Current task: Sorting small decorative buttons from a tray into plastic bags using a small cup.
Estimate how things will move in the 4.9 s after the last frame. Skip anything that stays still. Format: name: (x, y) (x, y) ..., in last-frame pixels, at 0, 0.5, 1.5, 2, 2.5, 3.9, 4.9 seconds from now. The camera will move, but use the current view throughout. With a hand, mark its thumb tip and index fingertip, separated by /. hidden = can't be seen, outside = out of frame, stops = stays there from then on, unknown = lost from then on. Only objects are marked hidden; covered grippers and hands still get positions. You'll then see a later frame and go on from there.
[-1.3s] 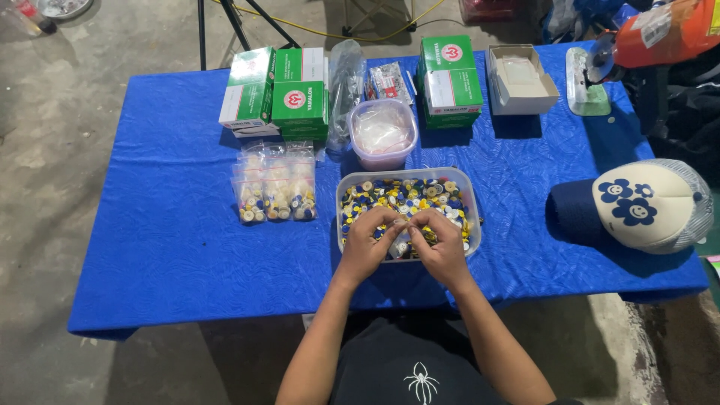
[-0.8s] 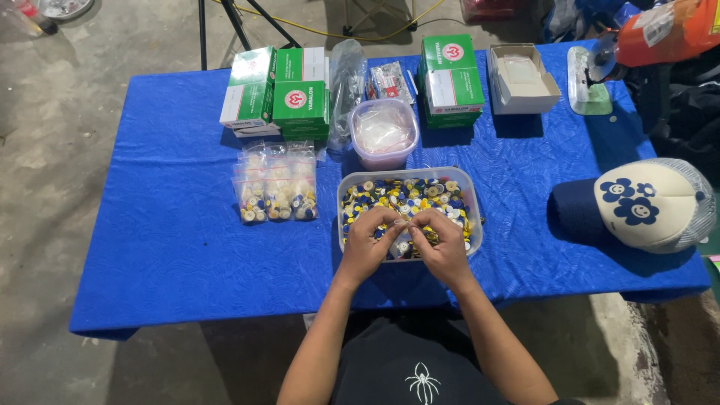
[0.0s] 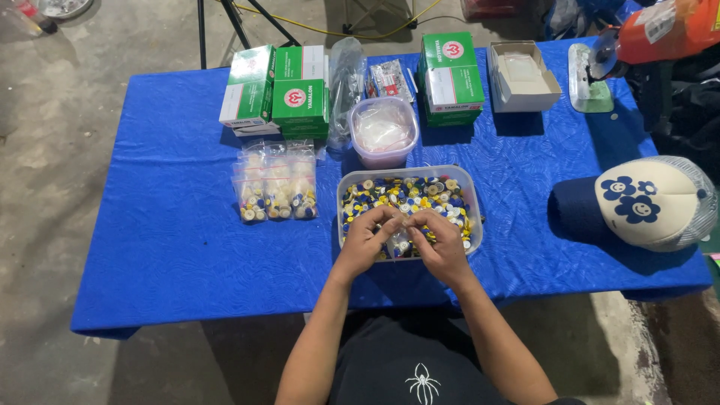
small clear plastic bag: (399, 236) (399, 236) (408, 212) (405, 217) (415, 181) (363, 188) (373, 192)
left hand: (403, 217)/(407, 222) (402, 219)/(405, 222) (405, 221)/(404, 198) (391, 208)/(390, 215) (399, 188)/(378, 155) (379, 183)/(361, 163) (394, 190)/(374, 164)
right hand: (409, 222)/(405, 228) (406, 226)/(404, 231) (426, 212)/(428, 201) (425, 210)/(426, 219) (434, 184)/(436, 189) (400, 217)/(394, 199) (411, 205)/(410, 192)

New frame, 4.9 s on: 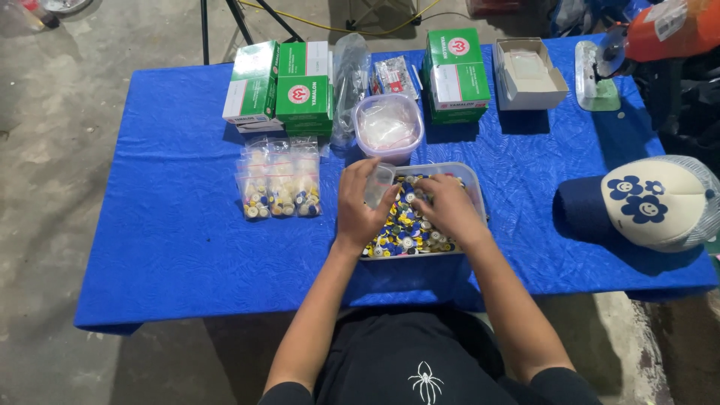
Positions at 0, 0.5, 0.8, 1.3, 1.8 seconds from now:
small clear plastic bag: (378, 187) (385, 188) (396, 192) (399, 193) (353, 174)
left hand: (399, 186)/(379, 159) (407, 192)/(390, 160) (415, 205)/(406, 172) (417, 206)/(407, 173) (367, 169)/(353, 155)
right hand: (415, 201)/(414, 188) (427, 186)/(426, 177) (433, 180)/(434, 166) (410, 186)/(404, 169) (420, 200)/(419, 194)

